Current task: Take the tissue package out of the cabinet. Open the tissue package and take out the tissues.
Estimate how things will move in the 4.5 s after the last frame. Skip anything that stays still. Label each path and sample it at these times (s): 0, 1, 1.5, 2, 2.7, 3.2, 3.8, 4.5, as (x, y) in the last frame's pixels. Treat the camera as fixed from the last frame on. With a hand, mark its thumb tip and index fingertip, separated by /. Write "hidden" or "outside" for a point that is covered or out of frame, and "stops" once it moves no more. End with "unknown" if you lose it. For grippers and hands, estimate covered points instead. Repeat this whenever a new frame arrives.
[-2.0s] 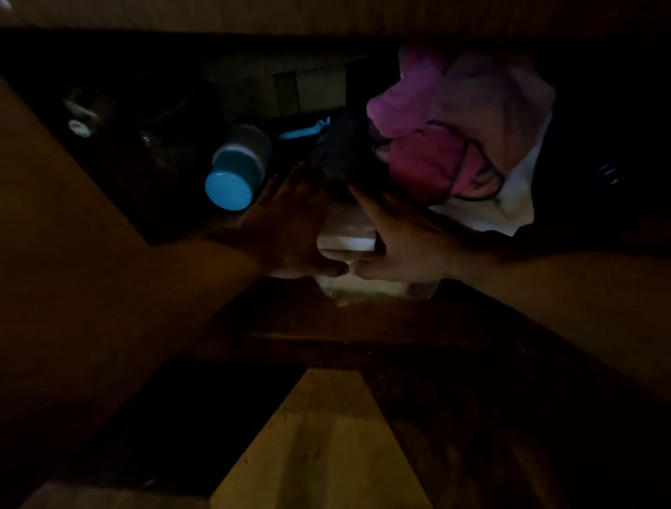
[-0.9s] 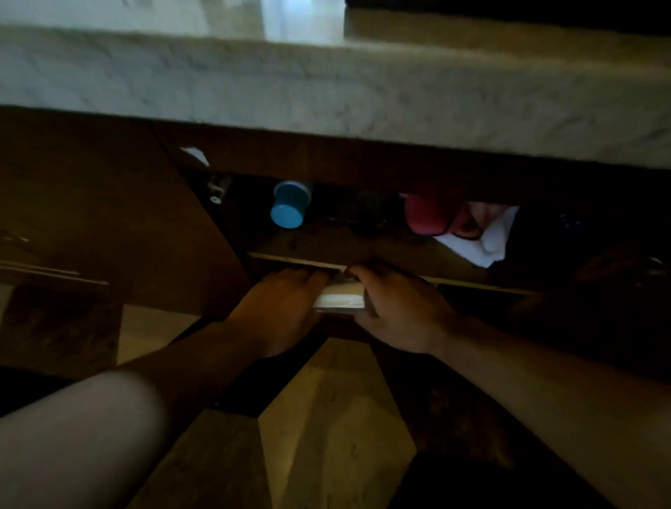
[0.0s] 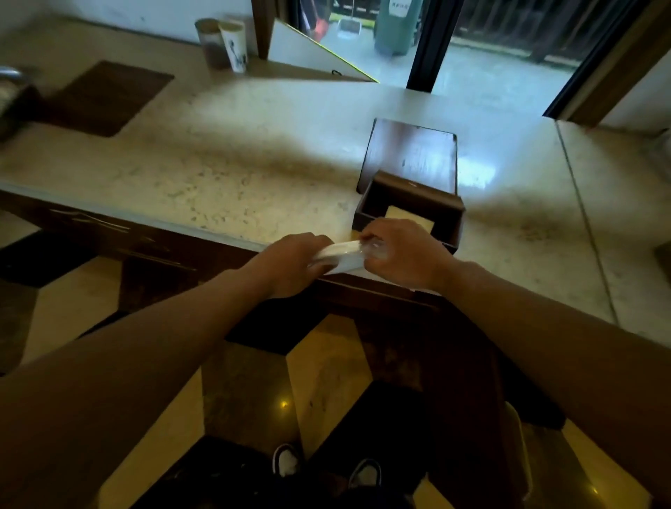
clear plastic zip bag: (344, 256) (356, 195) (343, 179) (341, 179) (342, 179) (345, 185) (344, 181) (350, 186)
stack of white tissues: (341, 252) (346, 198) (341, 186) (343, 188) (343, 190) (345, 192) (342, 186) (350, 188)
left hand: (333, 262)/(333, 251) (337, 193)/(328, 195) (318, 172)/(313, 177) (336, 161)/(333, 172) (337, 164)/(338, 175) (338, 172)/(332, 185) (320, 175)/(311, 182) (348, 168)/(345, 179)
right hand: (364, 257)/(359, 243) (372, 164)/(370, 160) (350, 159)/(347, 157) (342, 165)/(335, 160) (340, 167)/(338, 168) (341, 173)/(342, 174) (368, 162)/(367, 160) (362, 181)/(362, 182)

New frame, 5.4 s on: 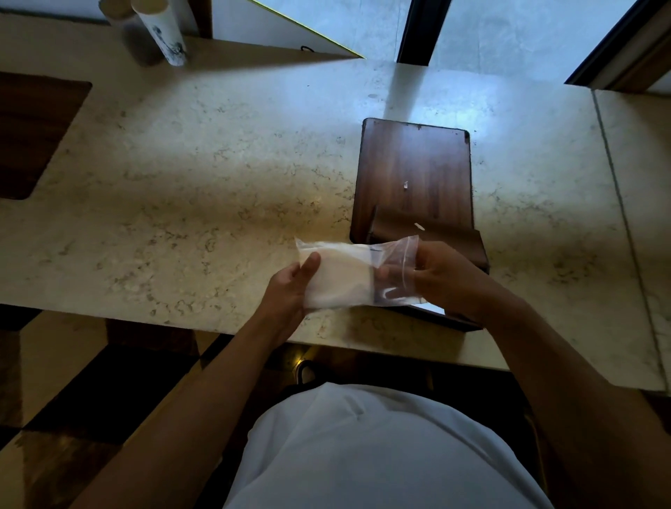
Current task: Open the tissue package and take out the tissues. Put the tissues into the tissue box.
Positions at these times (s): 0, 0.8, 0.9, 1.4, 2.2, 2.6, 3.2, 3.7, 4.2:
clear plastic zip bag: (354, 273) (362, 300) (361, 300) (360, 293) (289, 269) (305, 270) (310, 277) (320, 269) (320, 269)
stack of white tissues: (339, 277) (354, 303) (353, 304) (367, 295) (400, 258) (383, 274) (385, 276) (393, 284) (452, 263)
left hand: (319, 256)/(324, 265) (344, 291)/(346, 276) (344, 293)/(345, 278) (329, 283)/(336, 280) (267, 286)/(272, 285) (298, 284)/(300, 287) (291, 312)/(294, 323) (371, 267)/(375, 275) (398, 269)/(401, 269)
right hand: (379, 273)/(372, 270) (379, 301)/(375, 289) (373, 299)/(374, 287) (390, 288)/(386, 279) (422, 253)/(422, 246) (403, 266)/(402, 261) (408, 271)/(405, 267) (416, 284)/(412, 279) (449, 276)/(448, 275)

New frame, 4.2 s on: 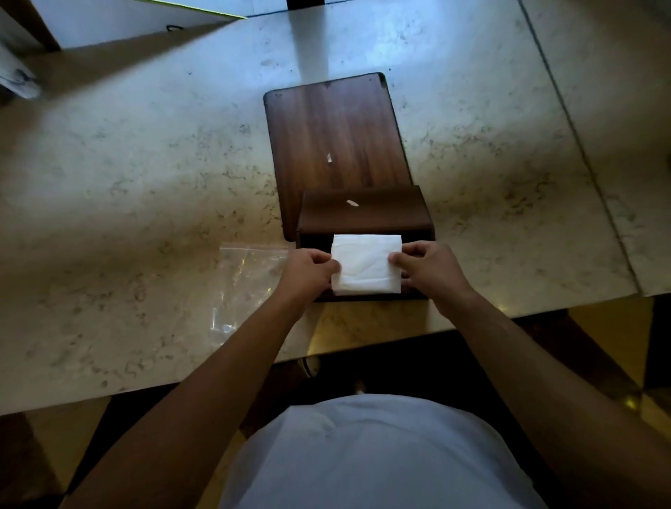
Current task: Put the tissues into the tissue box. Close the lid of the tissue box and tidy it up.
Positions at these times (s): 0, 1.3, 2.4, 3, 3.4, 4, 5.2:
stack of white tissues: (366, 263) (371, 250) (371, 250) hidden hidden (373, 207) (364, 261)
dark brown tissue box with lid: (366, 247) (366, 247) (366, 236) (366, 249) (366, 248) (376, 220) (365, 260)
left hand: (337, 263)/(339, 262) (324, 233)/(326, 233) (275, 205)/(282, 210) (299, 254)/(291, 247) (303, 230)/(298, 245) (282, 199)/(294, 216) (302, 280)/(293, 260)
right hand: (390, 253)/(391, 252) (420, 222)/(412, 222) (445, 185)/(436, 191) (438, 231)/(431, 237) (438, 206)/(427, 234) (465, 163)/(445, 192) (430, 247)/(434, 231)

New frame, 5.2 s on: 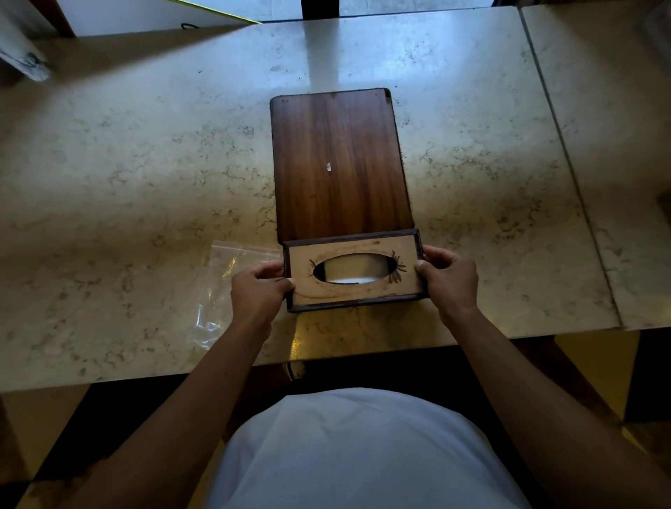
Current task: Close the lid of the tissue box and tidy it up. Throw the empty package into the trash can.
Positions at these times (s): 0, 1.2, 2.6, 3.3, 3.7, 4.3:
clear plastic zip bag: (223, 292) (223, 292) (192, 309) (271, 287) (425, 338) (627, 434)
stack of white tissues: (354, 271) (379, 261) (379, 261) hidden hidden hidden
left hand: (291, 284)/(283, 265) (211, 285)/(209, 272) (180, 309)/(181, 304) (246, 289)/(255, 280) (384, 294)/(397, 300) (606, 411)/(587, 390)
right hand: (420, 264)/(425, 248) (287, 259)/(287, 240) (239, 292)/(231, 292) (321, 290)/(312, 280) (476, 323)/(468, 311) (636, 441)/outside

